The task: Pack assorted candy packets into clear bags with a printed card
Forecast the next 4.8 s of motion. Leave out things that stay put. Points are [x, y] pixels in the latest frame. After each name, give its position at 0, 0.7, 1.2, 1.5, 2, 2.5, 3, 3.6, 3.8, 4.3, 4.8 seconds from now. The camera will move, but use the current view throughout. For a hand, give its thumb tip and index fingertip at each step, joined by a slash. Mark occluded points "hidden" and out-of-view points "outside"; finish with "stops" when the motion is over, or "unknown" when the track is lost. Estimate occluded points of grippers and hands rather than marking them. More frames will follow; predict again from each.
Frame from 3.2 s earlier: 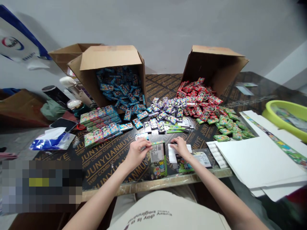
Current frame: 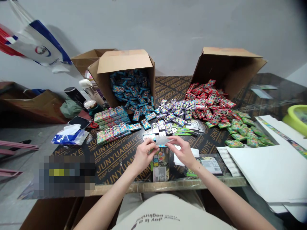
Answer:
filled clear candy bag with printed card: [161, 164] [160, 164] [156, 160] [107, 130] [110, 130] stops
clear bag with printed card: hidden hidden hidden hidden [188, 128] [167, 137] [159, 158] [158, 163] [156, 161] [158, 158] [163, 151]
left hand: [159, 149]/[160, 150] [159, 147]/[156, 150] [153, 152]/[152, 147] [119, 133]/[120, 124] [128, 132]/[125, 124] [163, 139]/[161, 132] [158, 151]/[166, 151] [163, 161]/[168, 153] [159, 156]/[163, 152] [154, 148]/[151, 157] [160, 153]/[161, 146]
right hand: [169, 145]/[169, 139] [160, 145]/[162, 145] [172, 133]/[171, 130] [186, 129]/[187, 123] [191, 133]/[185, 126] [179, 143]/[174, 134] [165, 143]/[166, 130] [167, 159]/[163, 147] [165, 147]/[164, 131] [161, 144]/[158, 143] [164, 144]/[163, 137]

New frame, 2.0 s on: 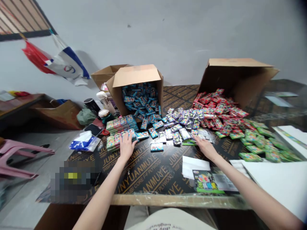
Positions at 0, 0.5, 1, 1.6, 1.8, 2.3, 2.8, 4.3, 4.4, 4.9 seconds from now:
clear bag with printed card: [196, 137] [175, 147] [167, 168] [167, 173] [164, 171] [167, 168] [172, 161] [173, 175] [173, 177] [151, 164]
left hand: [136, 140]/[133, 133] [170, 148]/[168, 141] [166, 161]/[174, 162] [171, 172]/[176, 164] [167, 166]/[171, 162] [162, 157]/[159, 167] [168, 163]/[169, 156] [169, 164]/[170, 164] [169, 166]/[171, 166] [135, 159]/[133, 158]
right hand: [199, 143]/[193, 135] [187, 153]/[181, 144] [173, 153]/[174, 139] [175, 170]/[171, 157] [173, 157]/[172, 141] [169, 154]/[166, 153] [172, 154]/[171, 147] [178, 162]/[174, 161] [180, 166]/[174, 161] [165, 163]/[163, 153]

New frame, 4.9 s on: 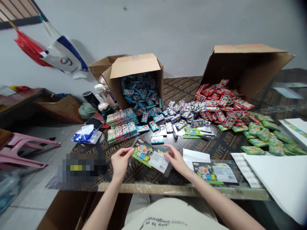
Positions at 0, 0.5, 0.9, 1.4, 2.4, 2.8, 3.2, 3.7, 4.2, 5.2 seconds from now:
clear bag with printed card: [151, 157] [140, 166] [140, 166] [143, 162] [152, 159] [152, 155] [147, 157] [152, 156] [146, 160] [152, 156]
blue candy packet: [157, 140] [148, 150] [158, 159] [166, 159] [171, 154] hidden hidden hidden hidden hidden
purple candy packet: [175, 132] [175, 132] [175, 132] [175, 132] [175, 132] [175, 132] [164, 145] [178, 148] [171, 150] [171, 155]
left hand: [135, 152]/[134, 151] [145, 152]/[148, 152] [159, 153]/[161, 154] [152, 172]/[153, 149] [158, 169]/[156, 145] [160, 165]/[157, 143] [165, 143]/[167, 145] [165, 163]/[162, 144] [169, 151]/[168, 150] [158, 166]/[157, 143]
right hand: [165, 156]/[163, 147] [155, 148]/[153, 142] [165, 169]/[162, 148] [168, 171]/[168, 152] [173, 166]/[172, 145] [175, 138]/[179, 128] [169, 154]/[164, 142] [178, 156]/[177, 140] [170, 161]/[173, 143] [175, 163]/[173, 145]

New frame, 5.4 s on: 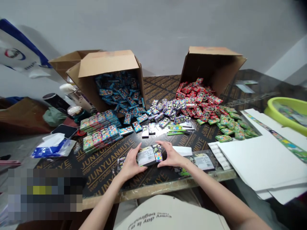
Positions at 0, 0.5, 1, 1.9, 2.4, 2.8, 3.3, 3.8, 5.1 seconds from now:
clear bag with printed card: [138, 159] [140, 159] [143, 157] [150, 153] [142, 156] [141, 157] [140, 159] [143, 157] [137, 162]
red candy packet: hidden hidden hidden hidden [202, 119] [188, 135] [176, 139] [166, 151] hidden
left hand: [144, 166]/[141, 144] [145, 169]/[142, 144] [147, 166]/[144, 143] [153, 159]/[149, 139] [146, 163]/[147, 144] [147, 163]/[146, 145] [148, 165]/[145, 144] [151, 164]/[149, 141] [170, 152]/[168, 153]
right hand: [159, 165]/[156, 143] [166, 163]/[159, 142] [163, 165]/[158, 141] [176, 138]/[177, 125] [202, 121]/[200, 113] [186, 125]/[186, 122] [179, 148]/[175, 133] [168, 161]/[162, 142] [176, 141]/[167, 153]

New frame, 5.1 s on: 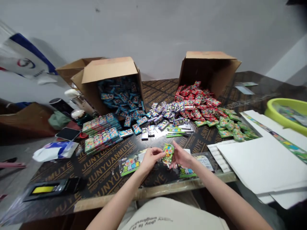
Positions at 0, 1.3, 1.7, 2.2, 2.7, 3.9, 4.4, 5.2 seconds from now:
clear bag with printed card: [135, 163] [139, 163] [137, 158] [149, 167] [150, 167] [150, 165] [149, 171] [149, 171]
green candy packet: [168, 154] [158, 157] [155, 151] hidden hidden hidden hidden hidden
white sticker sheet: [183, 155] [183, 155] [183, 155] [183, 155] [183, 155] [171, 147] [164, 156] [163, 160]
left hand: [167, 153]/[165, 154] [144, 172]/[142, 149] [145, 166]/[139, 144] [144, 147]/[150, 147] [148, 149]/[147, 149] [149, 148]/[150, 142] [162, 154]/[160, 145] [160, 152]/[158, 153]
right hand: [173, 143]/[165, 154] [162, 165]/[156, 147] [159, 160]/[159, 137] [156, 143]/[158, 139] [160, 145]/[157, 145] [178, 145]/[178, 146] [170, 154]/[172, 142] [168, 152]/[166, 148]

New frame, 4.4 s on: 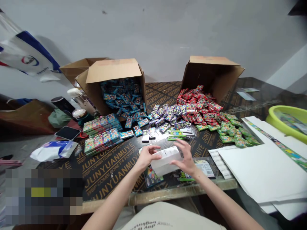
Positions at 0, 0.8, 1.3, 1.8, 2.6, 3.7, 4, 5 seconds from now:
clear bag with printed card: [152, 175] [152, 175] [152, 175] [152, 175] [150, 166] [153, 174] [151, 175] [144, 141]
white sticker sheet: [166, 160] [165, 165] [168, 165] [169, 167] [185, 165] stops
left hand: [164, 159]/[162, 149] [162, 156]/[160, 157] [161, 157]/[158, 158] [161, 157]/[158, 158] [147, 149]/[145, 145] [151, 155]/[155, 153] [152, 155]/[151, 154] [131, 143]/[129, 137]
right hand: [172, 158]/[174, 146] [170, 157]/[168, 152] [168, 154]/[167, 155] [170, 150]/[169, 146] [185, 152]/[184, 135] [159, 140]/[163, 122] [152, 150]/[149, 129] [167, 141]/[171, 133]

